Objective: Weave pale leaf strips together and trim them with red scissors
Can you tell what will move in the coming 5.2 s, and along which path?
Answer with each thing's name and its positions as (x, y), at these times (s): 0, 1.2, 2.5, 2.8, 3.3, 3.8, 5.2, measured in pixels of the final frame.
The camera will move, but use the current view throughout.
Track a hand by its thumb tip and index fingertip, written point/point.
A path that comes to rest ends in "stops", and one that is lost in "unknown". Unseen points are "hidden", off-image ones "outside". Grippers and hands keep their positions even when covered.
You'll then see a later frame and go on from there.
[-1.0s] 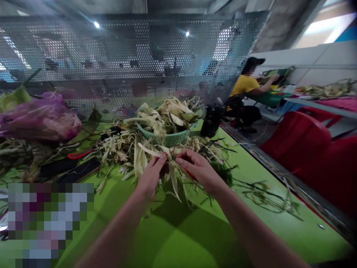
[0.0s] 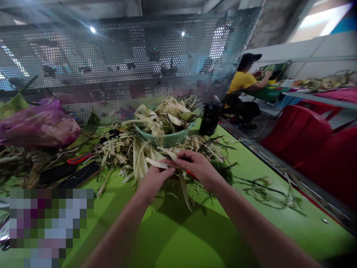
woven pale leaf strips: (175, 165) (180, 170) (169, 162) (174, 166) (167, 160) (161, 158) (171, 162)
left hand: (177, 167)/(177, 165) (183, 178)/(183, 179) (170, 160)/(170, 161) (175, 167)/(173, 170) (168, 160)/(167, 161) (163, 157)/(162, 160) (177, 166)/(172, 160)
right hand: (175, 161)/(174, 161) (176, 164)/(178, 166) (175, 161)/(173, 161) (177, 159)/(175, 158) (173, 162)/(173, 161) (173, 166)/(166, 163) (175, 158)/(176, 159)

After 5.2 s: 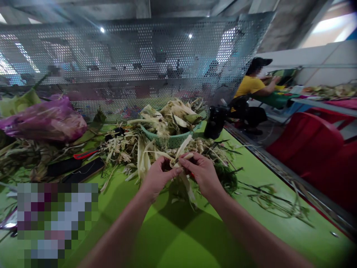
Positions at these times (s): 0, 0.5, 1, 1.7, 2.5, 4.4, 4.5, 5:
woven pale leaf strips: (176, 163) (168, 160) (173, 160) (175, 161) (176, 163) (175, 163) (177, 163) (175, 167)
left hand: (182, 167)/(177, 161) (171, 159)/(169, 160) (176, 163)/(174, 163) (172, 160)/(173, 160) (177, 173)/(180, 175) (176, 168)/(175, 168) (179, 171)/(177, 171) (174, 173)/(174, 171)
right hand: (180, 159)/(181, 160) (184, 166)/(172, 163) (180, 163)/(180, 165) (182, 161)/(183, 159) (179, 163)/(179, 163) (186, 159)/(185, 161) (182, 164)/(180, 166) (179, 168)/(181, 172)

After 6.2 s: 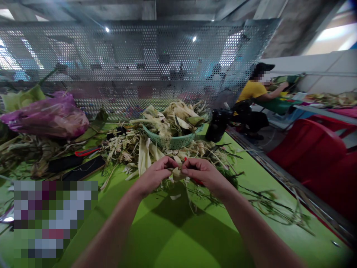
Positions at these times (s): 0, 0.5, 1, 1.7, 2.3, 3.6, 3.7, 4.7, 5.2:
woven pale leaf strips: (177, 171) (177, 170) (177, 169) (177, 163) (176, 159) (177, 165) (177, 169) (176, 165) (174, 160)
left hand: (174, 172)/(179, 167) (175, 168)/(179, 166) (177, 167)/(180, 167) (173, 162)/(174, 162) (171, 160)/(172, 159) (173, 171)/(177, 173) (176, 175)/(181, 176) (177, 161)/(179, 163) (171, 157)/(171, 160)
right hand: (181, 170)/(185, 173) (181, 167)/(184, 171) (181, 166)/(181, 168) (185, 163)/(186, 155) (179, 163)/(180, 156) (182, 163)/(181, 161) (181, 165)/(182, 167) (185, 161)/(182, 159) (191, 154)/(193, 150)

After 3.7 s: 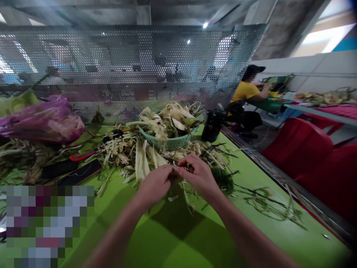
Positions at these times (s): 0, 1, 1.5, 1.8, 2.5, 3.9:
woven pale leaf strips: (174, 170) (172, 166) (170, 161) (169, 160) (170, 162) (182, 173)
left hand: (172, 176)/(178, 178) (173, 162)/(175, 164) (167, 159)/(168, 162) (164, 156)/(166, 162) (167, 158)/(170, 160) (189, 185)/(186, 186)
right hand: (178, 167)/(179, 168) (181, 162)/(178, 160) (187, 155)/(189, 151) (174, 166)/(177, 169) (179, 164)/(178, 158) (182, 161)/(182, 160)

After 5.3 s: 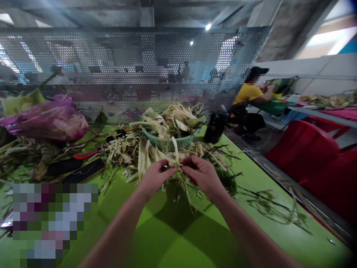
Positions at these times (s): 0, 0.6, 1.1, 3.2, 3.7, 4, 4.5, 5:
woven pale leaf strips: (176, 164) (174, 163) (175, 164) (177, 158) (170, 160) (169, 161) (166, 161) (174, 163)
right hand: (181, 166)/(181, 166) (183, 164)/(183, 165) (185, 166)/(180, 161) (187, 158)/(186, 152) (172, 172)/(175, 175) (173, 176)/(177, 179) (175, 182)/(177, 183) (180, 165)/(178, 163)

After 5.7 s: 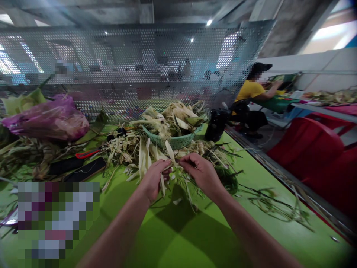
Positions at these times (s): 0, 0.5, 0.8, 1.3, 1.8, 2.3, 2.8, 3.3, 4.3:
woven pale leaf strips: (174, 165) (181, 167) (184, 169) (173, 158) (173, 159) (174, 160) (174, 163) (177, 165) (178, 167)
left hand: (172, 160)/(168, 166) (184, 167)/(185, 168) (187, 170)/(186, 171) (171, 158)/(170, 156) (172, 159)/(173, 157) (161, 153)/(164, 153) (175, 161)/(180, 162) (175, 161)/(176, 161) (177, 164)/(176, 162)
right hand: (181, 162)/(181, 165) (184, 161)/(185, 163) (186, 158)/(188, 163) (184, 157)/(187, 156) (174, 166)/(180, 169) (177, 164)/(184, 167) (177, 164)/(181, 166) (181, 162)/(182, 161) (183, 161)/(185, 163)

